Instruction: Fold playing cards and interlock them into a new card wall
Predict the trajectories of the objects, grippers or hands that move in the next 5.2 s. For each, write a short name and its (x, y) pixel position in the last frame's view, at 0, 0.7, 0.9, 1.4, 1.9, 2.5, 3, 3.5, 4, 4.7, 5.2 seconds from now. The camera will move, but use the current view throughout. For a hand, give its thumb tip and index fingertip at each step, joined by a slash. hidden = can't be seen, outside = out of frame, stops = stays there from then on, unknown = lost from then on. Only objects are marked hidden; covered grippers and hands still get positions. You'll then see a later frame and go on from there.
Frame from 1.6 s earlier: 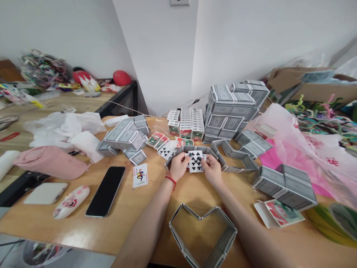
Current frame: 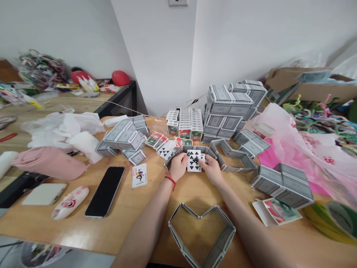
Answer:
left hand: (189, 156)/(190, 161) (189, 160)/(191, 159) (190, 161)/(193, 159) (195, 163)/(196, 159) (198, 162)/(193, 161) (194, 160)/(192, 163) (189, 157)/(190, 164) (189, 157)/(191, 157) (186, 154)/(186, 161) (190, 158)/(193, 158) (189, 156)/(190, 159)
right hand: (198, 160)/(197, 158) (200, 159)/(199, 158) (200, 159)/(200, 159) (199, 160)/(199, 159) (201, 161)/(201, 161) (200, 161)/(201, 161) (198, 161)/(198, 162) (197, 161)/(197, 163) (194, 165)/(195, 168) (196, 161)/(196, 162) (196, 162)/(195, 160)

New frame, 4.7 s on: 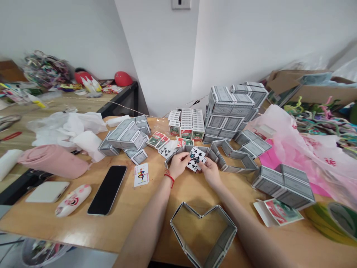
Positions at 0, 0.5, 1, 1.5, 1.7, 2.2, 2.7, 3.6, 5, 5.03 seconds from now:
pair of black-suit playing cards: (195, 159) (195, 158) (196, 158) (201, 159) (198, 158) (200, 158) (201, 159) (203, 159) (199, 156) (199, 156)
left hand: (192, 157)/(194, 158) (190, 156)/(192, 159) (190, 159)/(189, 164) (198, 164)/(196, 167) (193, 161)/(192, 163) (195, 163)/(193, 165) (195, 164)/(195, 165) (196, 165)/(198, 162) (193, 160)/(191, 164) (193, 160)/(191, 164)
right hand: (198, 161)/(198, 162) (198, 162)/(196, 160) (199, 162)/(195, 159) (200, 162)/(199, 159) (200, 162)/(201, 154) (203, 160)/(203, 157) (204, 158)/(203, 156) (206, 158)/(204, 157) (201, 162)/(198, 161) (201, 162)/(198, 161)

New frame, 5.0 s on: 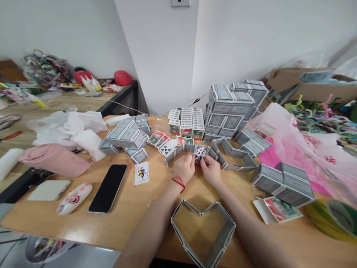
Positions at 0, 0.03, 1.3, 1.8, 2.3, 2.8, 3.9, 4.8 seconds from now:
right hand: (201, 160)/(198, 159) (201, 160)/(198, 160) (200, 161)/(200, 167) (202, 161)/(202, 165) (200, 161)/(198, 165) (200, 161)/(199, 165) (202, 160)/(199, 158) (203, 159)/(200, 157)

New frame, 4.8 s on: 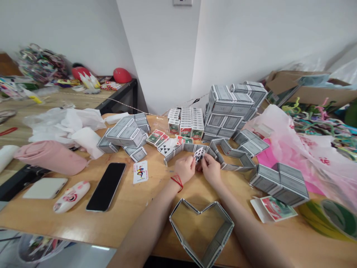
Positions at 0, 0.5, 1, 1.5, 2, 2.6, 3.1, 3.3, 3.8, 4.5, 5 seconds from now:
pair of black-suit playing cards: (199, 155) (197, 156) (197, 157) (194, 156) (195, 158) (195, 157) (190, 159) (190, 158) (195, 160) stops
left hand: (194, 160)/(192, 165) (194, 160)/(193, 165) (192, 158)/(191, 163) (192, 155)/(191, 161) (192, 157)/(191, 164) (193, 157)/(192, 153) (200, 160)/(200, 157) (200, 159)/(199, 156) (195, 158)/(195, 157) (193, 159)/(196, 158) (192, 158)/(193, 159)
right hand: (202, 158)/(199, 156) (204, 157)/(201, 158) (206, 155)/(205, 162) (201, 157)/(195, 159) (200, 158)/(195, 157) (198, 160)/(195, 160) (196, 164)/(194, 167) (195, 164)/(194, 167) (201, 160)/(198, 159) (203, 159)/(200, 157) (205, 162)/(198, 157)

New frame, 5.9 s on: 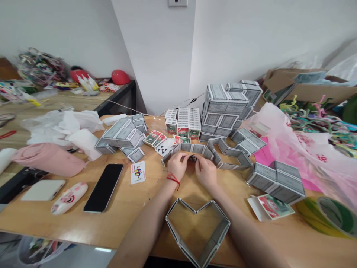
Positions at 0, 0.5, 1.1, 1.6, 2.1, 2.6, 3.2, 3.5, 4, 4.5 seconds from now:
left hand: (189, 156)/(188, 157) (188, 157)/(189, 157) (182, 157)/(188, 154) (186, 156)/(189, 155) (190, 157)/(191, 157) (184, 157)/(190, 153) (184, 154)/(186, 153) (186, 153)/(187, 149) (187, 156)/(187, 150) (188, 156)/(191, 152)

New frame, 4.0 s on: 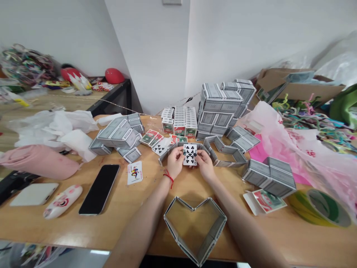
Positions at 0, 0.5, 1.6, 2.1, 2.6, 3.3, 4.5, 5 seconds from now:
left hand: (184, 155)/(184, 149) (185, 155)/(188, 151) (187, 155)/(187, 156) (188, 156)/(189, 156) (184, 155)/(188, 155) (182, 155)/(186, 151) (181, 152)/(182, 155) (180, 152)/(181, 155)

